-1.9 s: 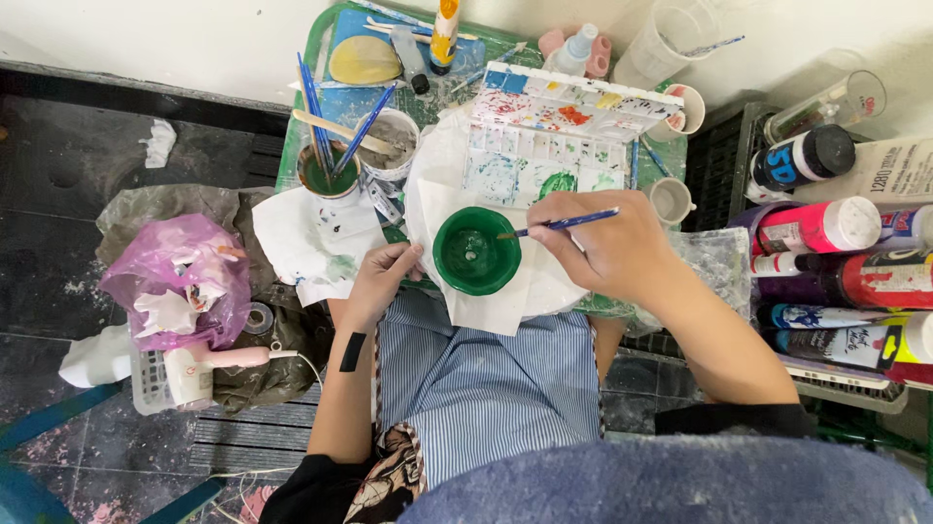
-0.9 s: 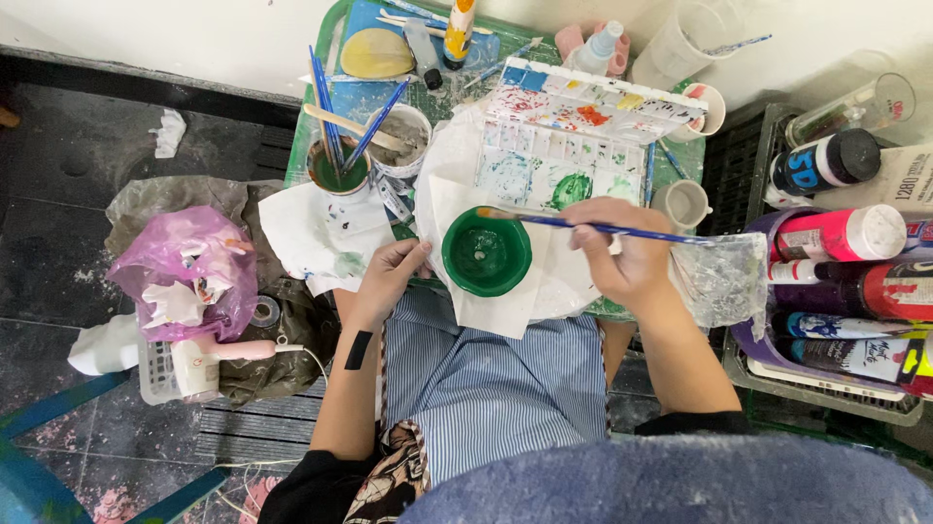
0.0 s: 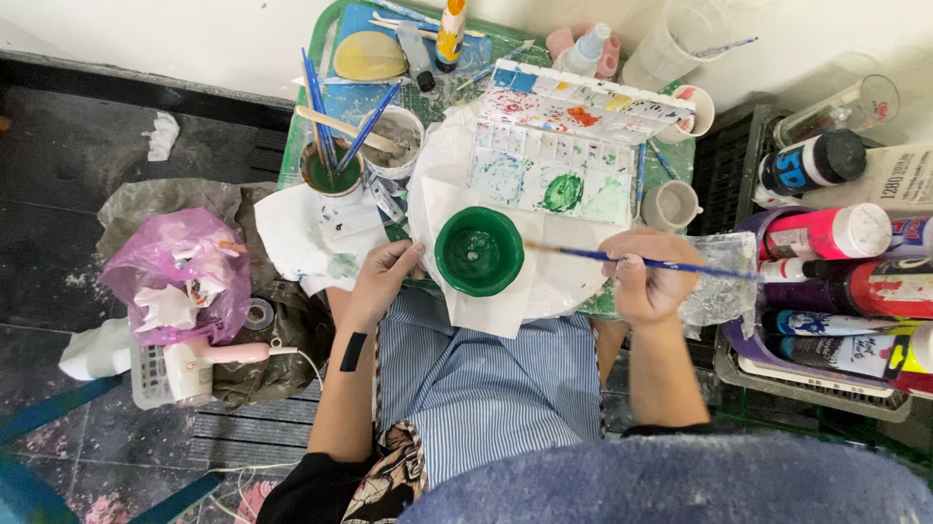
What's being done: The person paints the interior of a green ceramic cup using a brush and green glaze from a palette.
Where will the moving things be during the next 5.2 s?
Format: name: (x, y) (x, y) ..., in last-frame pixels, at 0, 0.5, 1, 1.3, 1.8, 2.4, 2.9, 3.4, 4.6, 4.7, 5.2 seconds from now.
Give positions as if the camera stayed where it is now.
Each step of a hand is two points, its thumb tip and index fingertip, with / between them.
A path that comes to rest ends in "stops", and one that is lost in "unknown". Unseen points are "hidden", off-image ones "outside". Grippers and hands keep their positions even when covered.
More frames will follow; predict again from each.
blue-handled flat paintbrush: (639, 261) (637, 317) (593, 303) (602, 301) (622, 325) (605, 334) (653, 277) (601, 330) (586, 269) (580, 279) (543, 228)
right hand: (612, 245)/(602, 250) (633, 308)/(611, 299) (607, 310)/(587, 297) (609, 304)/(592, 294) (620, 319)/(599, 305) (594, 319)/(579, 313) (631, 261)/(620, 258) (600, 324)/(585, 316) (561, 268)/(560, 269) (554, 272)/(556, 274) (525, 232)/(525, 229)

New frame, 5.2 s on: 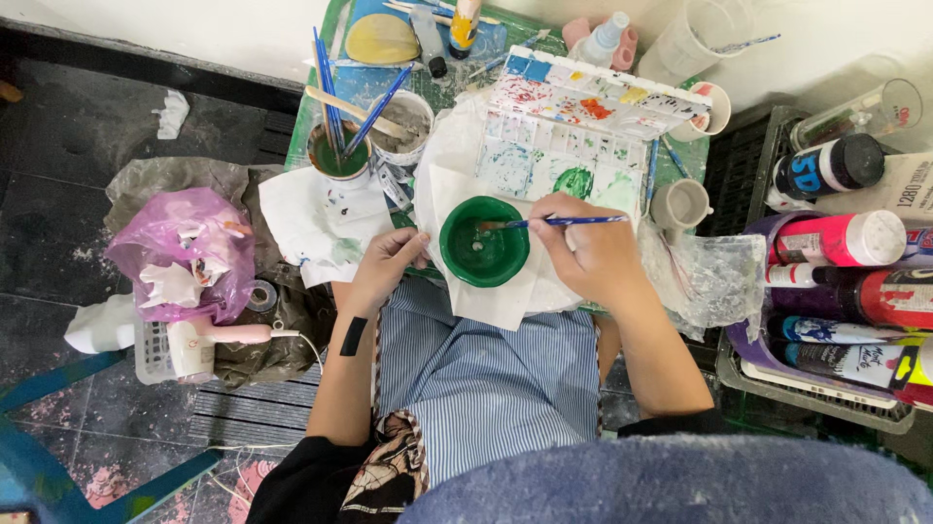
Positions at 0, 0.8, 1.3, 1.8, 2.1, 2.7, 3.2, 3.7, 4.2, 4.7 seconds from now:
blue-handled flat paintbrush: (554, 221) (540, 236) (543, 245) (538, 217) (529, 221) (538, 228) (532, 221) (540, 217) (540, 206) (537, 209)
right hand: (535, 225)/(536, 221) (518, 240)/(516, 230) (522, 250)/(511, 248) (519, 224)/(517, 222) (510, 235)/(513, 234) (514, 238)/(513, 238) (514, 226)/(511, 227) (518, 225)/(518, 225) (524, 213)/(525, 212) (514, 217)/(511, 210)

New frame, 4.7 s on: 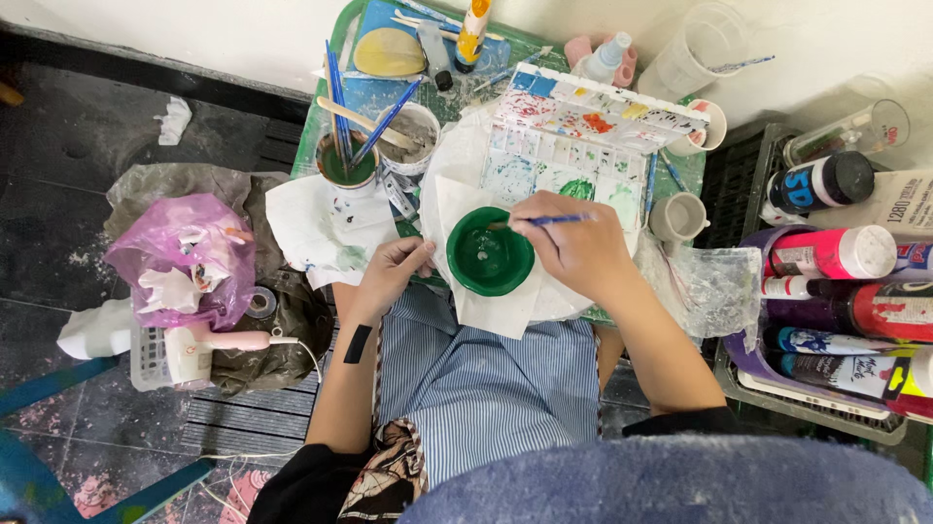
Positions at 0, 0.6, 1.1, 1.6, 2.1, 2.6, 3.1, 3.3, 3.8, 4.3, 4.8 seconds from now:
blue-handled flat paintbrush: (542, 221) (540, 238) (542, 230) (545, 242) (536, 222) (556, 218) (554, 223) (537, 220) (555, 304) (689, 279) (655, 213)
green ceramic cup: (490, 252) (490, 252) (490, 252) (490, 252) (490, 252) (490, 252) (490, 252) (490, 252) (490, 252) (490, 252) (495, 273)
white folding paint palette: (582, 143) (582, 143) (582, 143) (582, 143) (582, 143) (582, 143) (582, 143) (582, 143) (582, 143) (582, 143) (547, 153)
white paper napkin: (494, 262) (494, 262) (494, 262) (494, 262) (494, 262) (494, 262) (494, 262) (494, 262) (494, 262) (494, 262) (494, 282)
small translucent spray bottle: (602, 60) (602, 60) (602, 60) (602, 60) (602, 60) (602, 60) (602, 60) (602, 60) (602, 60) (602, 60) (556, 75)
left hand: (429, 245)/(436, 259) (430, 246)/(436, 259) (430, 247)/(436, 260) (428, 244)/(435, 256) (427, 244)/(436, 254) (426, 243)/(435, 256) (425, 243)/(434, 254) (426, 242)/(435, 254) (427, 241)/(436, 253) (415, 243)/(421, 260) (425, 268)/(434, 283)
right hand: (520, 228)/(517, 222) (524, 246)/(519, 244) (528, 238)/(523, 245) (521, 255)/(517, 246) (515, 231)/(515, 222) (518, 229)/(519, 224) (521, 226)/(515, 219) (521, 219)/(524, 212) (522, 298)/(520, 291) (683, 267)/(689, 274) (641, 195)/(644, 206)

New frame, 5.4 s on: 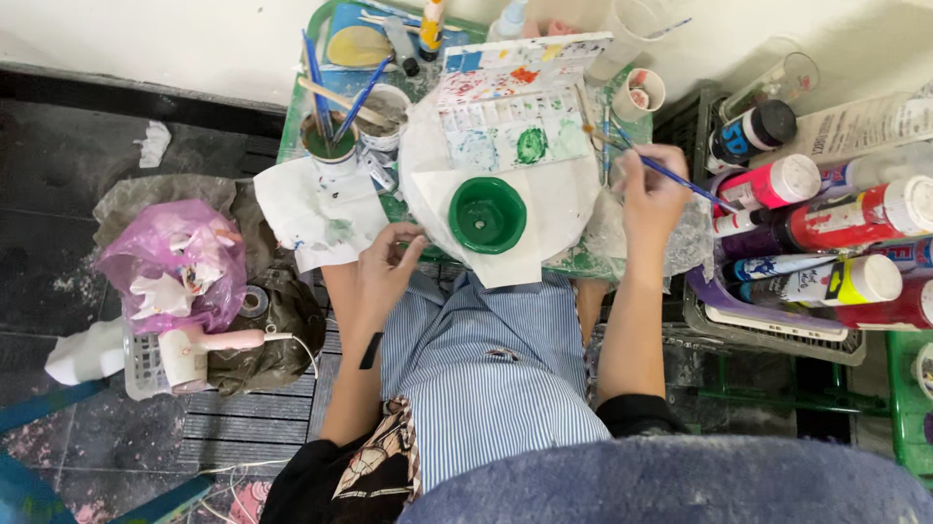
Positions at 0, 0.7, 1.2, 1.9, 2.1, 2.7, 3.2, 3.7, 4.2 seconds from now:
blue-handled flat paintbrush: (660, 169) (581, 268) (552, 305) (510, 288) (542, 271) (533, 289) (511, 305) (514, 307) (538, 296)
green ceramic cup: (487, 215) (487, 215) (457, 217) (441, 196) (439, 196) (438, 198) (442, 200) (449, 205) (449, 209)
white folding paint palette: (515, 102) (515, 102) (511, 107) (537, 115) (534, 115) (531, 116) (525, 109) (515, 105) (511, 106)
round white turntable: (500, 170) (500, 170) (486, 178) (491, 174) (488, 174) (486, 176) stops
white paper napkin: (485, 227) (485, 227) (458, 228) (453, 211) (450, 211) (449, 212) (452, 212) (457, 216) (457, 219)
small translucent spray bottle: (506, 23) (506, 23) (510, 25) (551, 34) (548, 33) (545, 33) (534, 26) (517, 23) (512, 26)
left hand: (420, 241)/(418, 233) (428, 264)/(432, 261) (405, 252)/(412, 255) (407, 250)/(414, 244) (405, 249)/(414, 245) (407, 251)/(416, 251) (414, 254)/(420, 258) (425, 264)/(432, 259) (427, 267)/(435, 260)
right hand: (630, 153)/(639, 151) (561, 254)/(563, 257) (529, 290)/(528, 285) (483, 270)/(486, 269) (518, 251)/(517, 250) (499, 265)/(497, 276) (481, 284)/(486, 285) (487, 287)/(486, 286) (512, 268)/(508, 272)

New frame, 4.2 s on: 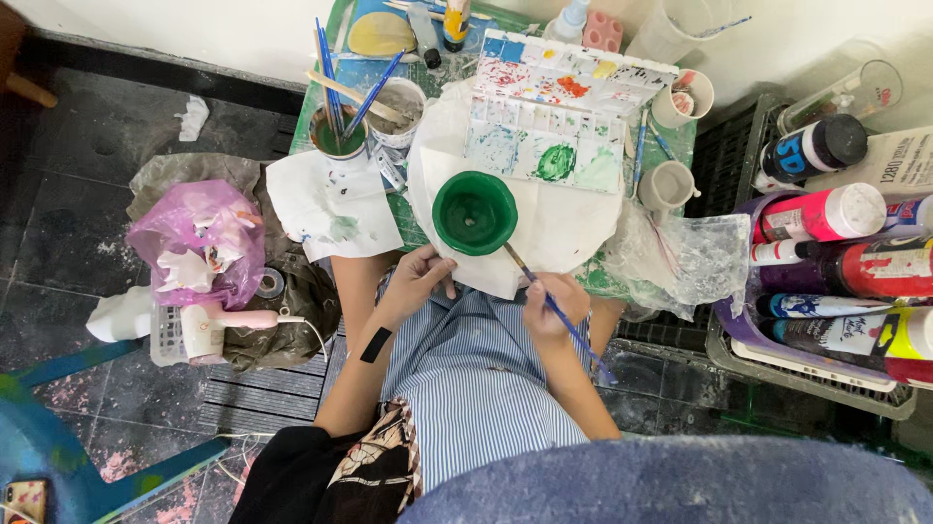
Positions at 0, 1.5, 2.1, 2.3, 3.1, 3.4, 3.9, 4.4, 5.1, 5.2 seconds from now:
blue-handled flat paintbrush: (558, 311) (557, 331) (606, 347) (592, 349) (622, 358) (663, 347) (634, 365) (651, 350) (656, 257) (630, 244)
green ceramic cup: (474, 213) (485, 223) (553, 235) (563, 233) (580, 226) (580, 230) (595, 221) (604, 217) (612, 213) (612, 213)
white folding paint palette: (557, 111) (545, 109) (501, 117) (509, 115) (497, 124) (501, 125) (502, 133) stops
white paper napkin: (481, 224) (484, 234) (543, 234) (552, 232) (570, 225) (571, 228) (587, 224) (590, 223) stops
small translucent spray bottle: (569, 23) (546, 24) (461, 60) (463, 65) (442, 92) (448, 90) (444, 108) (442, 122) stops
left hand: (449, 262)/(458, 256) (466, 275)/(473, 271) (498, 297)/(507, 298) (487, 301)/(494, 297) (481, 277)/(488, 259) (481, 272)/(486, 257) (500, 292)/(509, 275) (510, 288)/(521, 279) (518, 290)/(531, 279) (518, 290)/(531, 279)
right hand: (535, 278)/(531, 281) (535, 297)/(537, 293) (588, 320)/(588, 316) (575, 318)/(574, 317) (606, 326)/(605, 321) (648, 321)/(647, 316) (613, 322)/(621, 322) (643, 320)/(644, 318) (630, 229)/(628, 222) (608, 220)/(610, 213)

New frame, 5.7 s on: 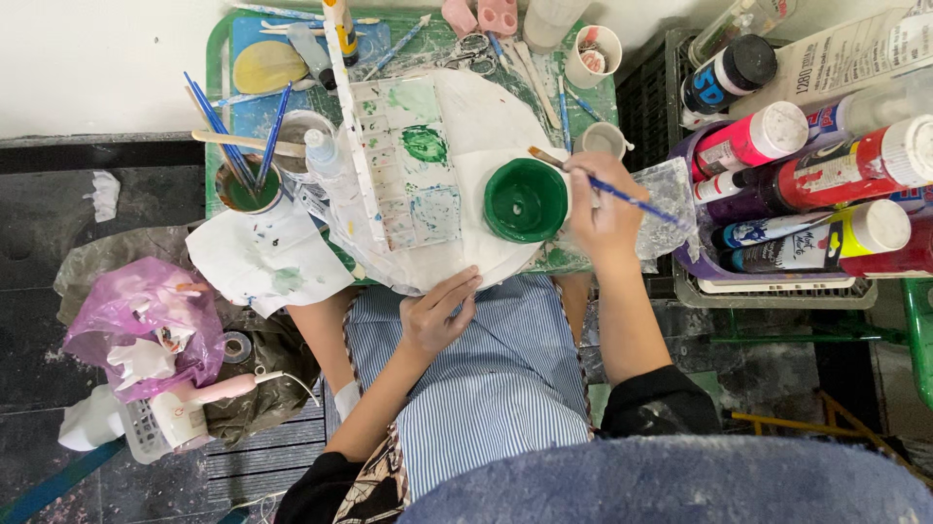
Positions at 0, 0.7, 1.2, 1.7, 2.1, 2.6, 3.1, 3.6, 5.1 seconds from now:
blue-handled flat paintbrush: (602, 185) (596, 208) (588, 204) (623, 213) (532, 278) (550, 290) (631, 262) (566, 246) (651, 242)
green ceramic cup: (525, 201) (525, 201) (525, 201) (525, 197) (529, 192) (526, 174) (529, 188) (520, 209) (626, 191)
white folding paint palette: (395, 151) (395, 151) (395, 151) (395, 157) (395, 161) (385, 174) (388, 166) (390, 154) (397, 146)
white paper napkin: (513, 207) (513, 207) (513, 207) (513, 204) (514, 201) (512, 182) (515, 194) (508, 213) (514, 222)
small translucent spray bottle: (328, 164) (328, 164) (328, 164) (328, 172) (335, 182) (338, 214) (325, 195) (312, 160) (317, 132)
left hand: (468, 293)/(475, 280) (465, 293)/(471, 282) (454, 308)/(454, 297) (430, 290)/(424, 276) (450, 296)/(447, 283) (456, 298)/(457, 283) (443, 297)/(442, 282) (455, 301)/(451, 287) (481, 273)/(470, 236)
right hand: (574, 171)/(572, 171) (570, 195)/(570, 195) (555, 197)/(568, 191) (571, 203)/(586, 201) (512, 285)/(526, 276) (532, 264)/(531, 259) (611, 251)/(618, 248) (498, 255)/(560, 240) (606, 238)/(660, 172)

